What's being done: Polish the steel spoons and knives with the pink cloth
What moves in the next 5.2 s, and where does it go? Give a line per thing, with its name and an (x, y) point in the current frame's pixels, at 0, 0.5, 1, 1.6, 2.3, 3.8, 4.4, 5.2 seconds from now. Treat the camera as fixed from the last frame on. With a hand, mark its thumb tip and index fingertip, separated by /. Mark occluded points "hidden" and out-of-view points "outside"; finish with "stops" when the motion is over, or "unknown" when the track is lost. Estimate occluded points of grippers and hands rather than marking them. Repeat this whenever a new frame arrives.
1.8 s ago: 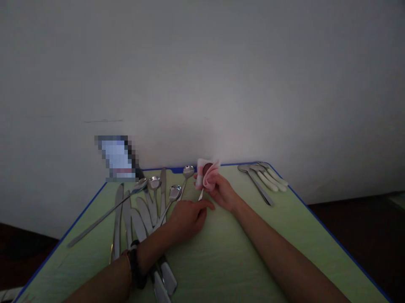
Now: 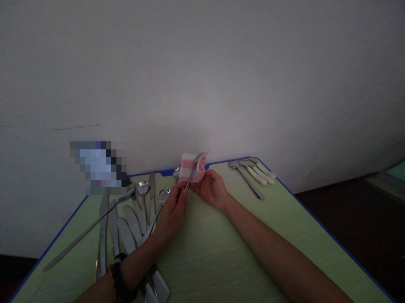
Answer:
pink and white cloth: (193, 167) (192, 175) (200, 172) (195, 175) (206, 168) (205, 168) (208, 167) (210, 167)
steel spoon: (189, 178) (194, 191) (197, 190) (194, 192) (200, 187) stops
right hand: (201, 171)/(196, 171) (193, 177)/(192, 178) (200, 170)/(197, 169) (192, 171)/(191, 175) (207, 162)/(203, 164) (206, 162)/(200, 163) (203, 167)/(203, 168) (205, 165)/(203, 166)

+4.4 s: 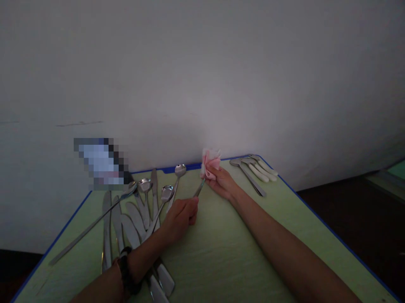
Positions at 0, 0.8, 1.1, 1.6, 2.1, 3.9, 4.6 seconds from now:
pink and white cloth: (211, 163) (212, 163) (213, 163) (203, 170) (215, 163) (211, 166) (214, 164)
right hand: (205, 164)/(206, 164) (207, 161)/(206, 163) (208, 158)/(204, 164) (199, 164)/(196, 167) (209, 158)/(205, 161) (204, 167)/(204, 164) (214, 158)/(209, 159)

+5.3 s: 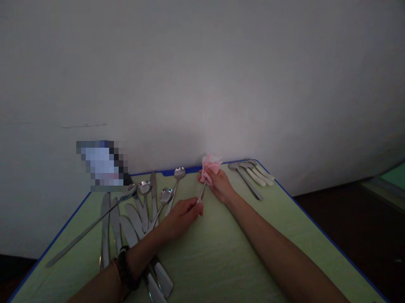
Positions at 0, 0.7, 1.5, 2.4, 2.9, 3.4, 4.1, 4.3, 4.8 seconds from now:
pink and white cloth: (210, 167) (205, 169) (212, 167) (215, 166) (202, 173) (207, 169) (213, 164) (216, 163) (219, 162)
left hand: (202, 204)/(199, 215) (204, 203)/(196, 216) (203, 202)/(195, 223) (203, 201)/(193, 223) (200, 193)/(193, 215) (203, 203)/(191, 226) (199, 195)/(195, 216) (198, 195)/(197, 212) (205, 204)/(205, 212)
right hand: (204, 165)/(203, 168) (200, 168)/(199, 171) (210, 160)/(204, 166) (213, 161)/(208, 166) (203, 166)/(196, 171) unknown

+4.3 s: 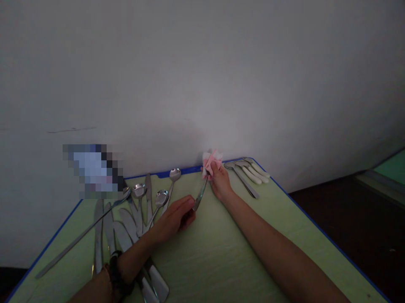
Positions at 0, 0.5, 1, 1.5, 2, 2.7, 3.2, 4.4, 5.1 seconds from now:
pink and white cloth: (211, 163) (214, 161) (211, 163) (210, 164) (205, 166) stops
left hand: (193, 197)/(192, 214) (199, 205)/(201, 214) (201, 206)/(198, 208) (199, 202)/(200, 190) (197, 201)/(202, 204) (195, 206)/(202, 204) (198, 210)/(204, 202) (198, 211)/(193, 224) (203, 211)/(200, 226)
right hand: (211, 160)/(206, 161) (214, 159)/(209, 160) (210, 159)/(205, 160) (210, 159)/(204, 161) (205, 162)/(200, 163) stops

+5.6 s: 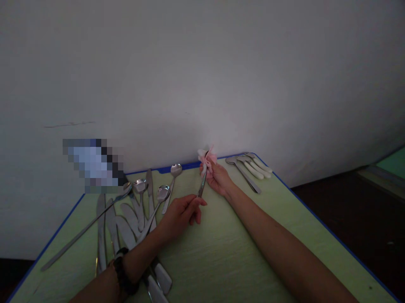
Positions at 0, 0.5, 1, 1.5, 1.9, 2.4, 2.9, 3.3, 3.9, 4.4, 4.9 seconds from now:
pink and white cloth: (207, 160) (201, 167) (205, 165) (204, 165) (203, 165) (204, 165) (202, 165) (199, 166) (203, 166) (197, 169) (200, 168)
steel spoon: (205, 174) (201, 174) (204, 174) (204, 174) (204, 175) (202, 174) (201, 173) (199, 177) (199, 175) (194, 175) (198, 172)
left hand: (201, 198)/(205, 206) (201, 195)/(201, 202) (203, 201)/(205, 200) (203, 201)/(205, 205) (203, 201)/(203, 205) (199, 202)/(203, 193) (204, 211)/(209, 196) (207, 215)/(210, 196) stops
right hand: (205, 156)/(202, 158) (200, 161)/(196, 165) (204, 158)/(200, 158) (202, 159)/(199, 159) (202, 160)/(199, 160) (203, 158)/(199, 159) (201, 160)/(197, 162) (196, 166)/(193, 167) (199, 163)/(195, 162) (195, 168)/(191, 168) (196, 165)/(193, 165)

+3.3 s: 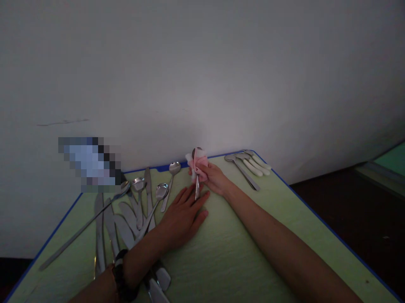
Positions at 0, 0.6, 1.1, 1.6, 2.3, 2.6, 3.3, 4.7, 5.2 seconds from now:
pink and white cloth: (197, 164) (201, 164) (195, 167) (198, 166) (195, 167) (203, 162) (207, 160) stops
left hand: (206, 212)/(209, 194) (206, 212)/(210, 194) (207, 213)/(210, 194) (205, 211)/(209, 194) (196, 201)/(206, 203) (195, 205)/(203, 212) (206, 219)/(215, 213) (212, 226)/(221, 204) (213, 226)/(221, 205)
right hand: (194, 164)/(192, 165) (197, 161)/(194, 160) (194, 165)/(189, 166) (195, 162)/(191, 163) (194, 166)/(189, 166) (201, 157)/(196, 156) (204, 155)/(201, 156) stops

